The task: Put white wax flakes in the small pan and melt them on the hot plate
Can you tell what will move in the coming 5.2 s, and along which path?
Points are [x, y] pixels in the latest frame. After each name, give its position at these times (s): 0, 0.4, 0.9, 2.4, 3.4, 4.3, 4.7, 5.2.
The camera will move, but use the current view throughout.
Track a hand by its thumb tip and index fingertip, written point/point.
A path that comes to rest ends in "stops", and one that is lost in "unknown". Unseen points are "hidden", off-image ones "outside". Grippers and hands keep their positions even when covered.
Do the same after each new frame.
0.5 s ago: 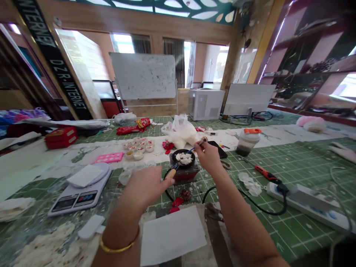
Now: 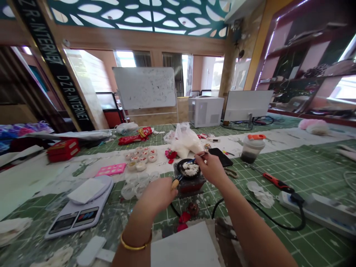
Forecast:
thin blue stirring brush: [200, 159] [198, 160] [200, 160] [195, 161] [198, 160] [197, 163] [202, 163] [197, 165]
right hand: [196, 157]/[194, 160] [200, 157]/[199, 162] [200, 158]/[199, 163] [196, 159]/[194, 160] [200, 158]/[199, 161] [200, 160]/[199, 162] [203, 160]/[203, 164] [199, 163]/[198, 166]

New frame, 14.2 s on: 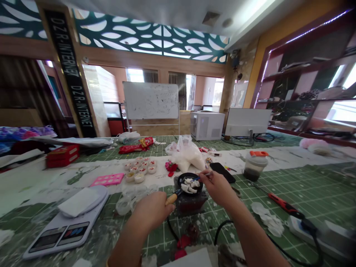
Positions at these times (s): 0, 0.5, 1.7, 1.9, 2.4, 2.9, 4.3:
thin blue stirring brush: [202, 177] [202, 179] [197, 181] [200, 174] [205, 176] [201, 177] [237, 185]
left hand: [173, 205]/[164, 210] [175, 201]/[167, 207] [175, 200]/[167, 207] [175, 200]/[167, 208] [174, 200]/[167, 208] [174, 201]/[167, 207] [174, 196]/[165, 206]
right hand: [202, 174]/[199, 177] [203, 176]/[201, 180] [198, 177]/[196, 181] [201, 174]/[199, 176] [205, 174]/[203, 177] [201, 174]/[199, 177] [233, 189]/[229, 184]

